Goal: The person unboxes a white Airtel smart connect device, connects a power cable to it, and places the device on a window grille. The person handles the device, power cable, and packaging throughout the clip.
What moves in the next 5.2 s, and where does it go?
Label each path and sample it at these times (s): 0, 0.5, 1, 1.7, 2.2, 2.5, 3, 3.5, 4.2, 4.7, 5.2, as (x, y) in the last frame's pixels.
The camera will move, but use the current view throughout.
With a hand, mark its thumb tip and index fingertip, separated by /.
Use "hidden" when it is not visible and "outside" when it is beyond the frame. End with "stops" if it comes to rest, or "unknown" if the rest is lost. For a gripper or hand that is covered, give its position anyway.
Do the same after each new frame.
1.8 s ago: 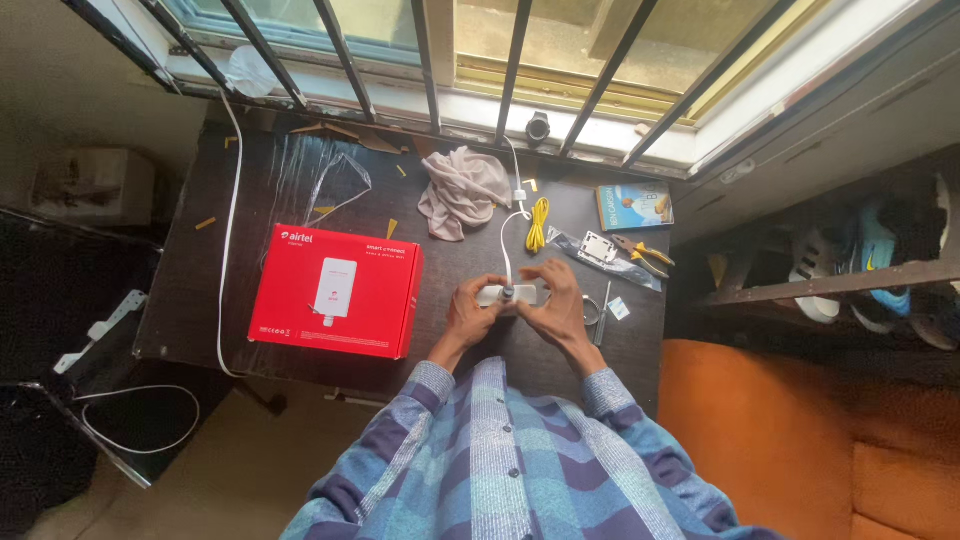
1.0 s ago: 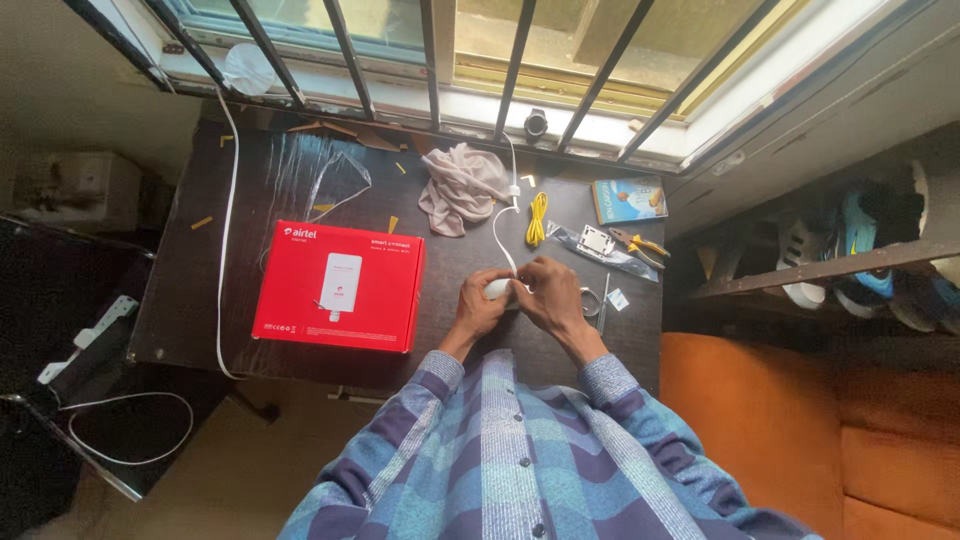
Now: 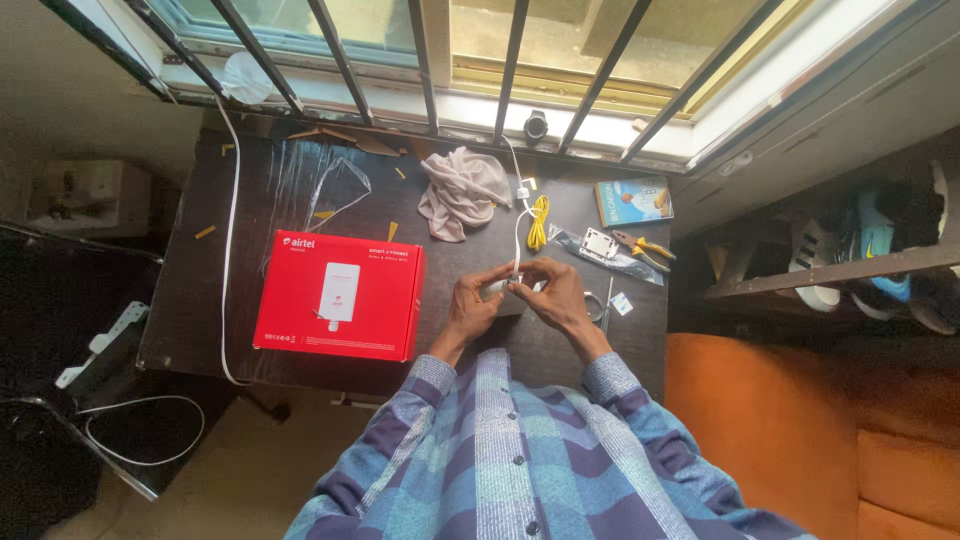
white power cable: (518, 235) (503, 238) (497, 237) (486, 241) (496, 239) stops
left hand: (501, 294)/(514, 255) (512, 293)/(511, 275) stops

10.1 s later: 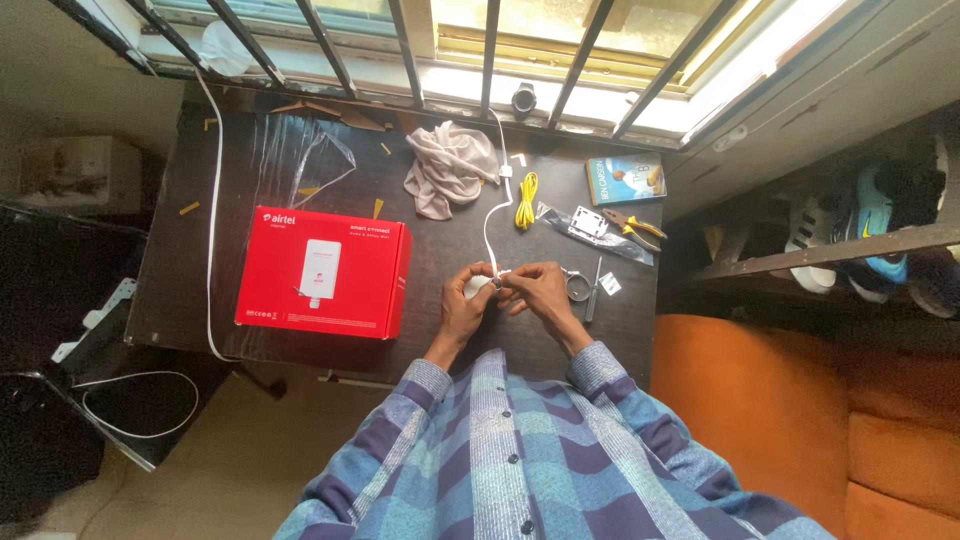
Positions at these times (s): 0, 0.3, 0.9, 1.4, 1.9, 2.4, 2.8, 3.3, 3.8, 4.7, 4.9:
white Airtel smart connect device: (478, 287) (479, 290) (482, 287) (497, 281) (483, 286) (498, 281) (505, 276) (501, 276) stops
white power cable: (486, 228) (489, 232) (489, 226) (484, 224) (488, 225) (489, 221) (489, 221) (487, 223) (492, 201) (505, 172) (503, 166)
small white cable gland cap: (504, 171) (504, 171) (504, 171) (504, 171) (504, 171) (504, 171) (504, 171) (504, 162) (517, 163) (496, 206) (498, 239)
right hand: (505, 277)/(502, 279) (502, 281)/(503, 285) (506, 276)/(501, 279) (518, 281)/(512, 263) (497, 285)/(499, 273) (522, 265)/(521, 251) (528, 206)/(532, 201) (497, 172)/(514, 162) (510, 171)/(518, 182) (489, 214)/(492, 229) (491, 243)/(491, 240)

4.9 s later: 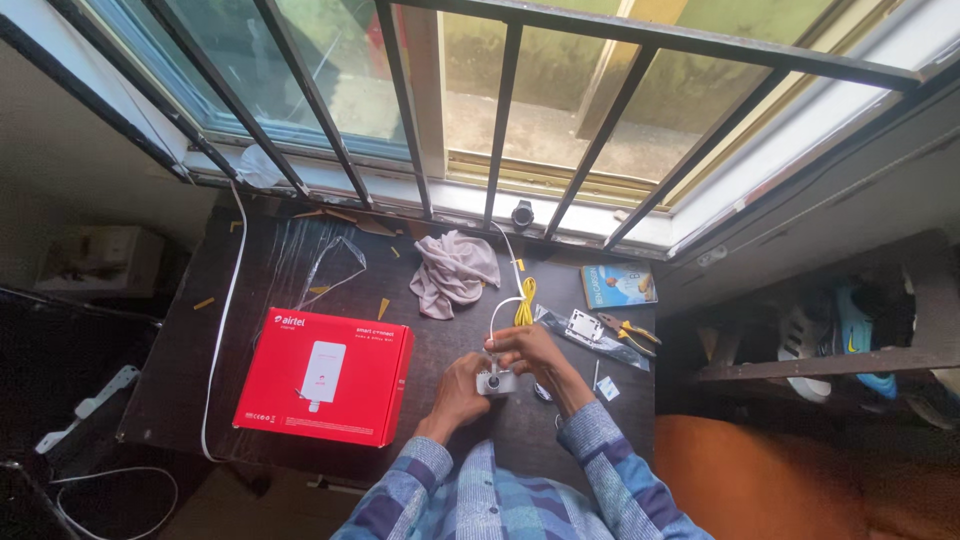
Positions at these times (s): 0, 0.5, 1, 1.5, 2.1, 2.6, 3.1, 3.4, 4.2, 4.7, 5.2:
white Airtel smart connect device: (497, 382) (499, 382) (502, 381) (500, 380) (486, 363) (501, 376) (491, 401) (491, 383) (493, 401) (496, 405) (491, 385)
white power cable: (498, 307) (475, 373) stops
small white cable gland cap: (494, 360) (494, 390) (485, 428) (483, 478) stops
left hand: (486, 391)/(490, 368) (493, 388)/(490, 369) (496, 390)/(490, 369) (490, 392)/(491, 370) (497, 371)/(480, 365) (496, 367)/(472, 366) (462, 376)/(476, 371) (489, 398)/(482, 375) (490, 375)/(470, 364) (493, 395)/(481, 376) (488, 399)/(477, 380)
right hand: (490, 346)/(490, 341) (496, 387)/(499, 348) (500, 389)/(508, 362) (524, 391)/(525, 367) (479, 427)/(501, 366) (499, 408)/(509, 374) (512, 399)/(495, 374) (505, 387)/(501, 368) (493, 415)/(494, 380) (514, 407)/(498, 386) (505, 395)/(494, 373)

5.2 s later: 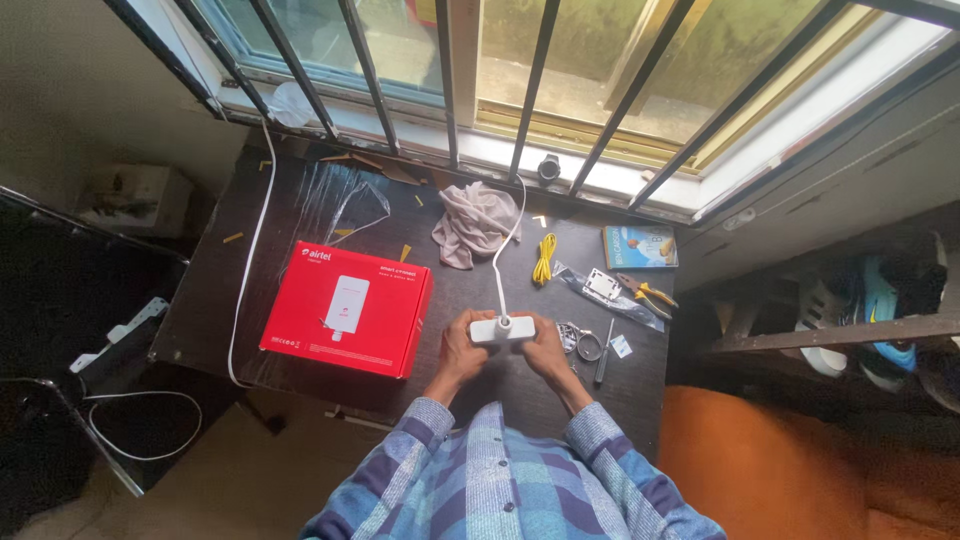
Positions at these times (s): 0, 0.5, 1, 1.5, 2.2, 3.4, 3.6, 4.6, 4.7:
white power cable: (497, 258) (497, 258) (497, 258) (497, 258) (476, 263) stops
small white cable gland cap: (504, 322) (504, 322) (504, 322) (457, 303) (463, 329) (492, 330) stops
left hand: (498, 344)/(489, 324) (488, 347)/(490, 328) (491, 341)/(496, 315) (490, 337)/(503, 295) (490, 350)/(505, 297) (494, 344)/(505, 294) (491, 344)/(503, 292) (491, 348)/(492, 291) (494, 348)/(492, 291)
right hand: (515, 342)/(506, 321) (519, 353)/(510, 325) (518, 349)/(513, 319) (501, 332)/(513, 311) (509, 303)/(530, 291) (508, 334)/(516, 306) (507, 338)/(513, 303) (495, 343)/(516, 291) (492, 345)/(514, 296)

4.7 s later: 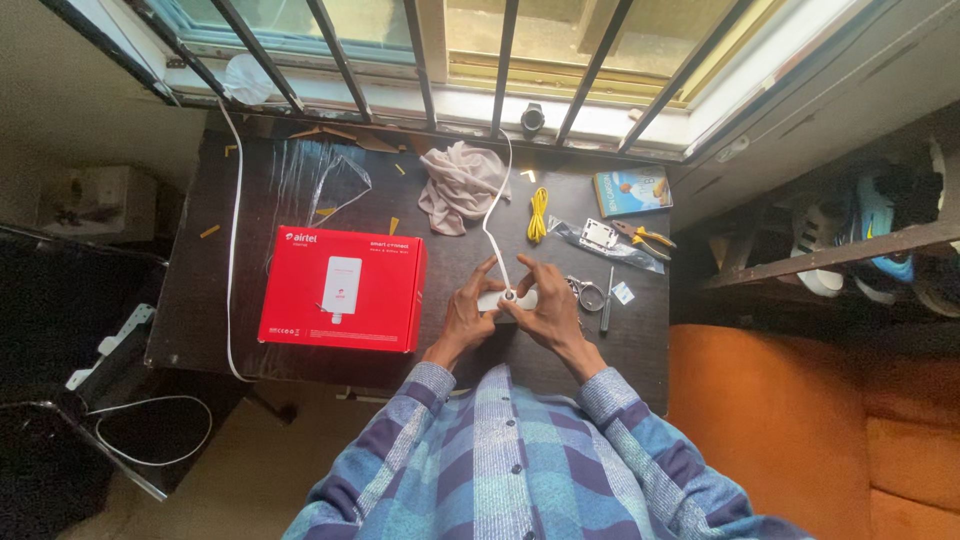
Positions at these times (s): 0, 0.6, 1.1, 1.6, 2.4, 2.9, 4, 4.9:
white Airtel smart connect device: (507, 303) (508, 303) (510, 302) (510, 301) (506, 299) (498, 297) (515, 254) (461, 238)
white power cable: (485, 226) (485, 226) (485, 226) (485, 226) (485, 226) (485, 226) (485, 226) (545, 210)
small white cable gland cap: (510, 295) (512, 297) (512, 296) (512, 294) (512, 292) (512, 288) (574, 278) (520, 279)
left hand: (504, 310)/(496, 253) (507, 310)/(500, 253) (502, 308)/(503, 255) (498, 309)/(503, 254) (506, 303)/(505, 255) (514, 310)/(498, 273) (521, 279)/(523, 307) (475, 256)/(468, 243)
right hand: (503, 308)/(520, 256) (493, 311)/(522, 251) (505, 304)/(526, 244) (526, 309)/(528, 279) (503, 301)/(517, 290) (496, 291)/(522, 290) (546, 272)/(548, 262) (516, 288)/(516, 273)

